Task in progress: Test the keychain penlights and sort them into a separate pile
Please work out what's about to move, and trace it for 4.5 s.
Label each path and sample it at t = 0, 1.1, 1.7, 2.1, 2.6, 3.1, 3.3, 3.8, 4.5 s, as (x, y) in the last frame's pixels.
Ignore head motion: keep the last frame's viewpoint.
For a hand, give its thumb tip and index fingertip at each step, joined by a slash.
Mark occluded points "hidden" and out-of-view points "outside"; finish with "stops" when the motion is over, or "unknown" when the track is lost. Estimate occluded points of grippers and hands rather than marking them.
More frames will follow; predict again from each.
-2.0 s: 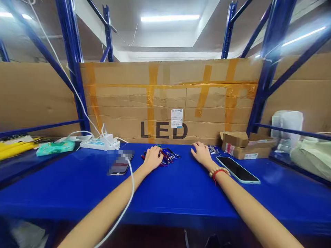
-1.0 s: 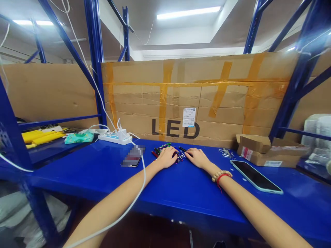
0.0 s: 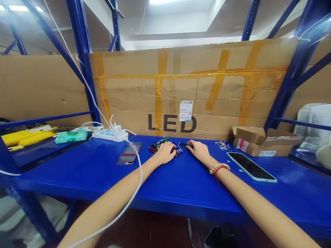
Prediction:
black keychain penlight: (185, 144) (175, 142) (175, 145) (175, 147) (176, 148) (175, 148) (176, 148) (176, 140) (178, 141)
left hand: (175, 150)/(177, 149) (174, 143)/(177, 143) (175, 146)/(176, 146) (175, 147)/(174, 147) (167, 142)/(170, 139) (168, 137)/(167, 135) (168, 136)/(167, 135) (165, 138)/(169, 140) (174, 147)/(177, 142)
right hand: (186, 147)/(187, 143) (177, 143)/(172, 140) (176, 144)/(171, 143) (176, 145)/(172, 148) (174, 147)/(173, 149) (174, 147)/(172, 148) (172, 148)/(172, 149) (178, 140)/(173, 140) (179, 144)/(177, 140)

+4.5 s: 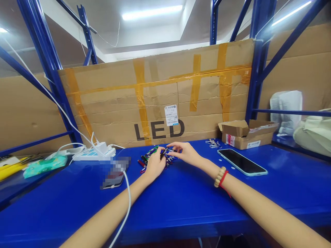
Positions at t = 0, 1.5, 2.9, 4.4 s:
left hand: (163, 157)/(166, 150) (157, 145)/(159, 148) (155, 150)/(160, 152) (156, 150)/(160, 153)
right hand: (167, 154)/(166, 148) (168, 153)/(167, 155) stops

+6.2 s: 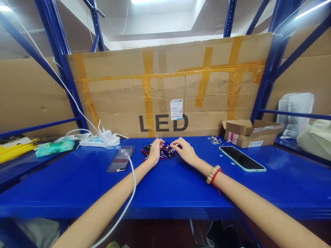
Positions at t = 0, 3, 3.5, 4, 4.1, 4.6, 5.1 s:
black keychain penlight: (170, 146) (186, 135) (185, 135) (188, 136) (192, 137) (201, 139) hidden
right hand: (171, 144)/(170, 147) (191, 132)/(186, 135) (190, 132)/(185, 135) (187, 138)/(188, 136) (190, 138)/(192, 136) (198, 141)/(201, 138) (196, 138)/(194, 137)

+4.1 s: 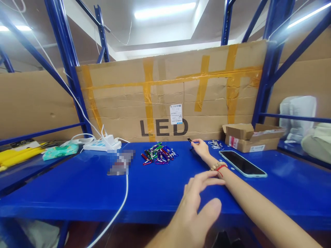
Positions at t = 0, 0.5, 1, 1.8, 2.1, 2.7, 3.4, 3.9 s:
black keychain penlight: (192, 141) (201, 143) hidden hidden hidden hidden hidden hidden
left hand: (217, 200)/(220, 179) (181, 161)/(179, 156) (150, 145)/(151, 145) (155, 152)/(154, 148) (155, 153)/(153, 149) (152, 153)/(150, 149) unknown
right hand: (190, 142)/(191, 141) (198, 145)/(201, 142) (195, 143)/(194, 142) (176, 152)/(174, 152) (177, 151)/(175, 153) stops

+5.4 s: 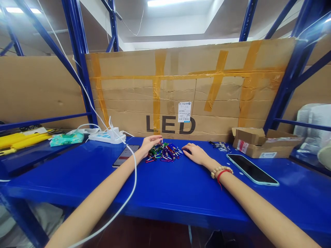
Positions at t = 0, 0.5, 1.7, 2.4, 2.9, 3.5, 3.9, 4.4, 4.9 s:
left hand: (163, 139)/(162, 137) (167, 138)/(167, 135) (155, 147)/(152, 148) (155, 141)/(154, 142) (177, 153)/(176, 155) (174, 143)/(174, 147) (178, 152)/(179, 149) (181, 156)/(180, 154) (172, 140)/(168, 142)
right hand: (184, 150)/(181, 150) (172, 149)/(170, 144) (186, 148)/(185, 147) (186, 148)/(187, 146) unknown

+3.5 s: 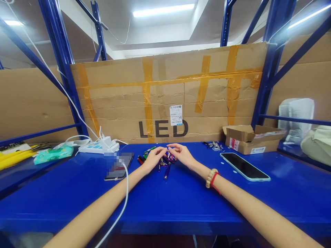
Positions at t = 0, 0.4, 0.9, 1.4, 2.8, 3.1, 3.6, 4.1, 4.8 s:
left hand: (167, 149)/(168, 152) (172, 157)/(173, 154) (175, 161)/(174, 159) (165, 145)/(161, 148) (169, 151)/(169, 153) (171, 153)/(170, 158) (171, 153)/(171, 160) (165, 146)/(163, 152) (165, 145)/(163, 151)
right hand: (167, 148)/(166, 147) (168, 147)/(163, 148) (163, 152)/(164, 157) (167, 148)/(166, 150) (167, 148)/(166, 149) (167, 146)/(166, 148) (165, 148)/(166, 149) (161, 153)/(162, 155) (165, 147)/(167, 153)

